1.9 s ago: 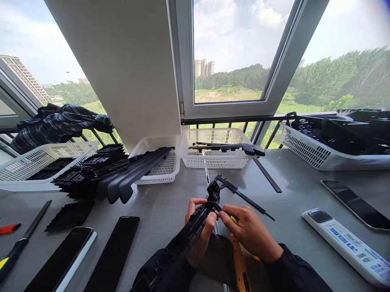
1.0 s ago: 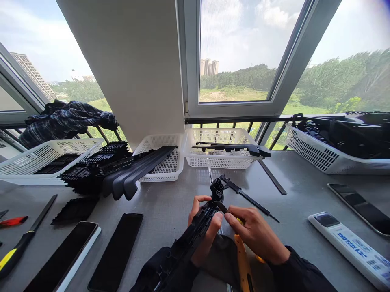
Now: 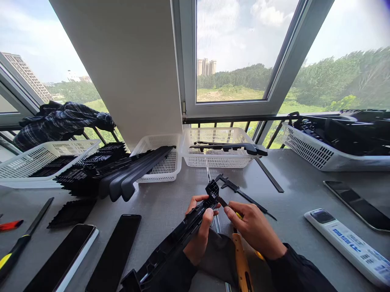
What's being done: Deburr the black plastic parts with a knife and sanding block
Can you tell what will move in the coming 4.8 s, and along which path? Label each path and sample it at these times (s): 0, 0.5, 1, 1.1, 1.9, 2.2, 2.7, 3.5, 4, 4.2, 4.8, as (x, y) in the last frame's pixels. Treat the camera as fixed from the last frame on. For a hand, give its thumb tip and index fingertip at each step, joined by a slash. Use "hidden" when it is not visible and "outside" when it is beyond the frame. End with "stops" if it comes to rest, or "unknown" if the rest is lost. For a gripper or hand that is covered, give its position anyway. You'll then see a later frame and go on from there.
long black plastic trim part: (175, 241) (173, 240) (175, 240) (175, 240) (174, 240) (175, 241) (180, 243) (181, 241) (185, 239) (185, 237) (176, 237)

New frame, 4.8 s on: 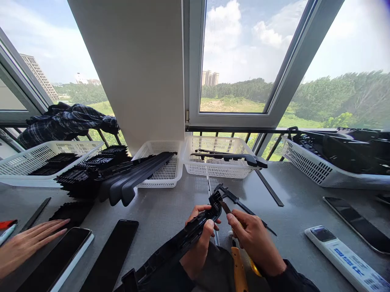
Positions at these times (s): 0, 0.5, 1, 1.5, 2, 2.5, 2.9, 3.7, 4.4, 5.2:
long black plastic trim part: (175, 247) (176, 247) (178, 248) (176, 249) (149, 250) (177, 198) (175, 192) (168, 190) (170, 187) (171, 186)
yellow and black utility knife: (240, 231) (241, 232) (241, 231) (241, 228) (248, 232) (232, 226) (235, 235) (234, 242) (236, 243) (233, 252)
left hand: (211, 216)/(214, 210) (212, 217)/(215, 211) (213, 216)/(211, 209) (220, 223)/(218, 216) (226, 240)/(227, 228) (214, 217)/(217, 216) (202, 205)/(207, 224) (200, 204)/(202, 220) (196, 206)/(202, 224) (200, 209)/(203, 225)
right hand: (227, 213)/(237, 230) (227, 213)/(236, 230) (227, 213)/(238, 229) (228, 212)/(238, 229) (233, 208)/(229, 204) (217, 223)/(221, 228) (223, 220)/(219, 227) (217, 227)/(208, 212) (216, 227)/(226, 246) (216, 233)/(205, 220)

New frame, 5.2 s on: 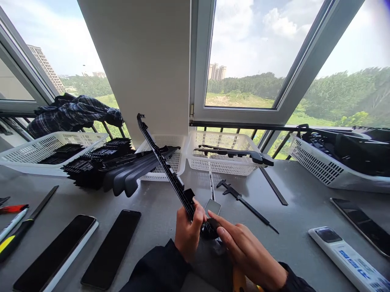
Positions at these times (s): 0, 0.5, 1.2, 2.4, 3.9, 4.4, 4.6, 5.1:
long black plastic trim part: (173, 179) (171, 184) (170, 183) (180, 182) (198, 190) (198, 189) (194, 185) (195, 187)
yellow and black utility knife: (233, 247) (235, 246) (235, 247) (234, 240) (233, 236) (232, 233) (231, 234) (232, 241)
left hand: (201, 203)/(204, 220) (195, 200)/(201, 216) (196, 199)/(201, 216) (192, 193)/(195, 210) (201, 197)/(207, 218) (202, 199)/(207, 219) (200, 197)/(206, 219) (204, 197)/(201, 218)
right hand: (216, 228)/(206, 215) (216, 225)/(205, 218) (220, 222)/(208, 222) (217, 230)/(205, 223) (216, 228)/(207, 228) (217, 226)/(210, 228) (219, 227)/(213, 231) (219, 236)/(211, 244)

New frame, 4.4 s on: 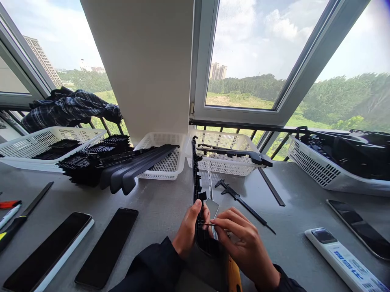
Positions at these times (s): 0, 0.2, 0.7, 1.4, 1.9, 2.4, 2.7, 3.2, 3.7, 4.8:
long black plastic trim part: (197, 188) (193, 184) (194, 186) (194, 187) (194, 187) (194, 187) (194, 187) (194, 187) (195, 187) (206, 192)
yellow and black utility knife: (230, 233) (229, 234) (230, 241) (233, 239) (234, 237) (233, 239) (232, 233) (232, 238) (235, 238) (230, 236)
left hand: (201, 198)/(205, 219) (199, 196)/(204, 218) (203, 197)/(199, 217) (204, 197)/(200, 216) (203, 196)/(199, 219) (202, 196)/(199, 219) (201, 196)/(199, 219) (201, 196)/(200, 219) (202, 197)/(199, 220) (208, 202)/(214, 223)
right hand: (215, 225)/(208, 228) (217, 227)/(211, 231) (216, 235)/(209, 244) (221, 241)/(215, 249) (222, 239)/(214, 245) (221, 242)/(216, 249) (223, 232)/(220, 239) (223, 238)/(220, 245) (223, 239)/(219, 245) (216, 231)/(212, 238)

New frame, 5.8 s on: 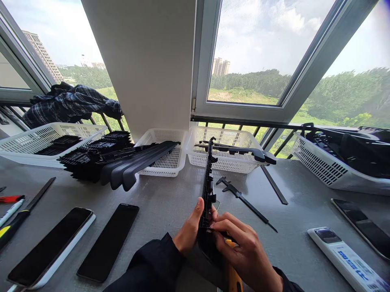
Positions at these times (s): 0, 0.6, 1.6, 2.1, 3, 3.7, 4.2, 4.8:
long black plastic trim part: (207, 188) (210, 190) (197, 183) (195, 178) (135, 213) (185, 236) (192, 236) (201, 234)
yellow and black utility knife: (230, 236) (229, 233) (231, 236) (233, 233) (250, 223) (240, 224) (239, 222) (236, 221)
left hand: (200, 196)/(214, 221) (208, 197)/(214, 222) (195, 195)/(208, 214) (196, 199)/(210, 214) (220, 215)/(219, 205) (224, 216)/(217, 198) (227, 229)/(214, 193) (226, 224)/(201, 186)
right hand: (215, 230)/(211, 235) (214, 231)/(208, 238) (217, 226)/(212, 230) (217, 226)/(214, 231) (235, 212)/(233, 219) (227, 213)/(227, 224) (227, 212)/(224, 219) (223, 213)/(221, 219)

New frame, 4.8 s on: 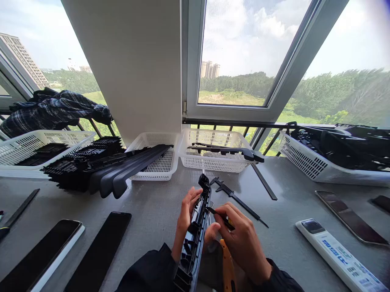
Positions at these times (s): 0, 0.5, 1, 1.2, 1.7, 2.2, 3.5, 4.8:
long black plastic trim part: (194, 237) (191, 242) (192, 241) (194, 243) (194, 240) (198, 244) (192, 222) (193, 278)
yellow and black utility knife: (228, 221) (226, 232) (227, 230) (228, 232) (232, 223) (234, 222) (223, 216) (234, 235)
left hand: (218, 225)/(193, 189) (216, 230)/(206, 194) (217, 233)/(204, 192) (217, 235)/(205, 193) (220, 242)/(206, 194) (227, 250)/(210, 196) (208, 216)/(193, 190) (181, 284)/(187, 267)
right hand: (216, 214)/(214, 220) (209, 227)/(209, 235) (209, 223)/(211, 232) (210, 227)/(210, 234) (216, 214)/(215, 221) (218, 212)/(216, 216) (211, 209)/(209, 213) (239, 247)/(237, 232)

